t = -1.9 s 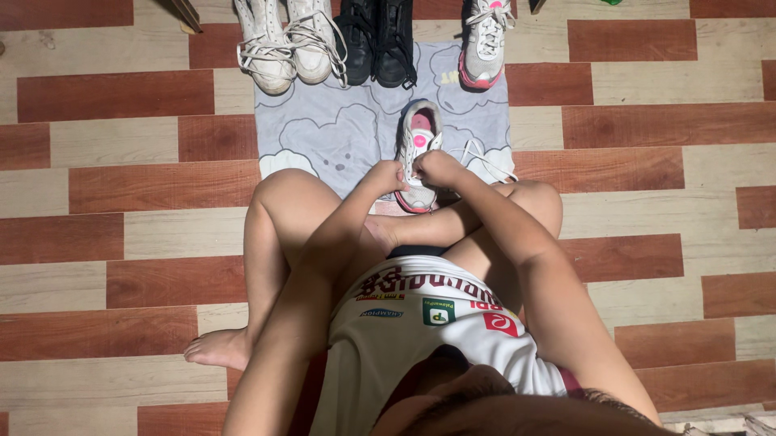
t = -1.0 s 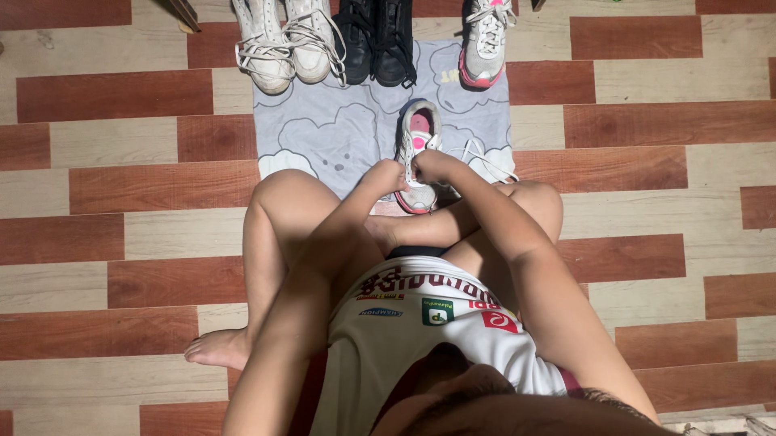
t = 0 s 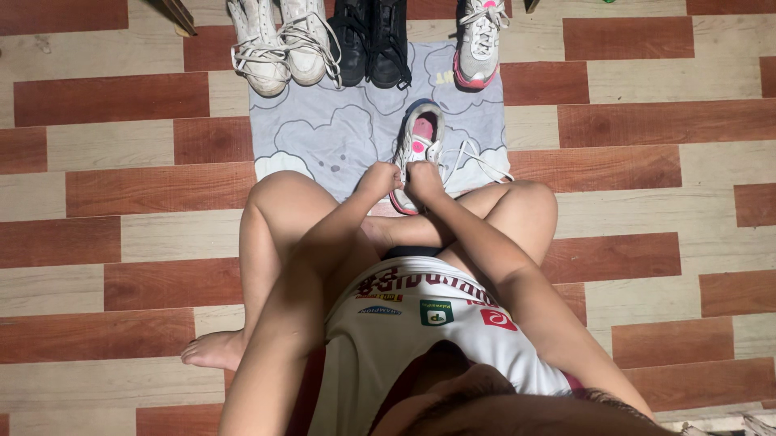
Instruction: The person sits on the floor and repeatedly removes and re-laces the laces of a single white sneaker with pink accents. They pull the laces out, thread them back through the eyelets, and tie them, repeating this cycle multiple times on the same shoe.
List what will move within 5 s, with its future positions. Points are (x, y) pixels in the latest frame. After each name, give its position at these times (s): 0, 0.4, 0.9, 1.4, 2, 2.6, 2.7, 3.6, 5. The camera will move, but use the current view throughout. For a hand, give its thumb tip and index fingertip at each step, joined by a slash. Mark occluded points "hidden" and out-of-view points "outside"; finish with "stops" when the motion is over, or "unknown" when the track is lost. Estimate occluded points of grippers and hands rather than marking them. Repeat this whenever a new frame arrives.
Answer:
white sneaker with pink accents: (417, 155) (418, 155) (415, 147) (398, 150) (413, 146) (406, 146) (406, 146) (423, 181) (423, 181)
white shoelace: (461, 157) (458, 156) (457, 151) (456, 154) (388, 196) (335, 208) (326, 214) (430, 189) (452, 191)
left hand: (401, 186)/(394, 181) (402, 185)/(396, 181) (395, 165)/(392, 174) (370, 168)/(369, 180) (369, 210)/(367, 219) (221, 244)/(220, 262) (202, 259)/(203, 271) (382, 203)/(379, 212) (438, 130)/(440, 121)
right hand: (408, 180)/(412, 176) (416, 184)/(417, 147) (396, 191)/(407, 147) (396, 195)/(407, 152) (396, 185)/(436, 146) (394, 191)/(435, 144) (395, 191)/(435, 144) (463, 169)/(460, 149) (486, 132)/(485, 100)

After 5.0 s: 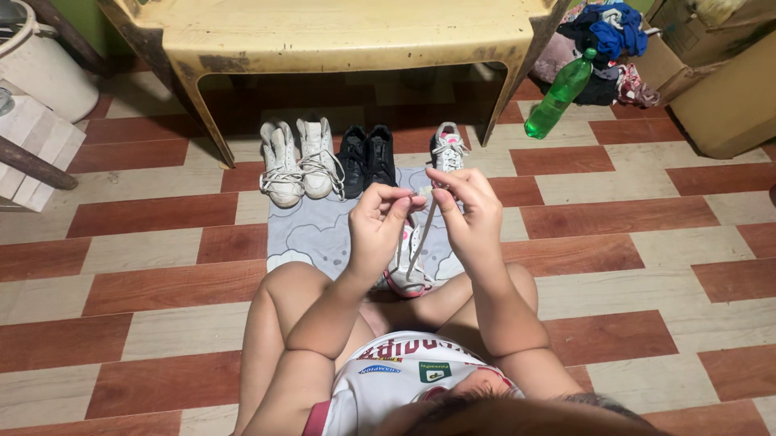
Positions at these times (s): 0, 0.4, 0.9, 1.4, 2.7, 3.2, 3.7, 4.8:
white sneaker with pink accents: (409, 252) (409, 252) (409, 252) (401, 258) (404, 250) (403, 251) (390, 249) (393, 251)
white shoelace: (421, 236) (414, 239) (413, 241) (388, 221) (439, 211) (439, 237) (356, 248) (385, 270)
left hand: (408, 201)/(409, 197) (413, 205)/(412, 203) (417, 242)/(405, 204) (430, 285)/(411, 236) (412, 294)/(406, 253) (389, 253)/(399, 247) (317, 200)/(318, 190) (386, 272)/(380, 270)
right hand: (434, 191)/(430, 173) (417, 207)/(413, 191) (411, 204)/(408, 197) (380, 221)/(376, 220) (462, 178)/(454, 185) (440, 189)/(439, 182) (407, 249)/(404, 252) (389, 266)/(389, 266)

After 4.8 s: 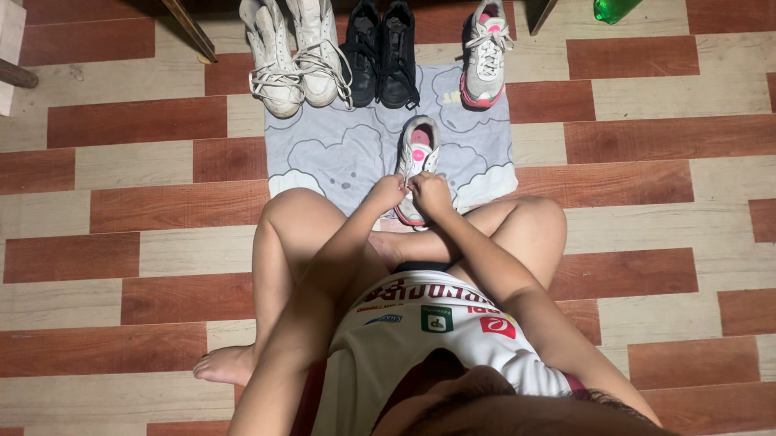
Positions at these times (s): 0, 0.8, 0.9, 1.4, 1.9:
white shoelace: (407, 188) (401, 199) (399, 200) (387, 184) (306, 162)
left hand: (408, 190)/(401, 187) (411, 180)/(410, 186) (410, 180)/(411, 184) (372, 172)/(375, 171) (197, 145)/(180, 137)
right hand: (412, 186)/(412, 185) (414, 186)/(417, 183) (412, 187)/(416, 180) (413, 191)/(418, 170) (407, 204)/(418, 166)

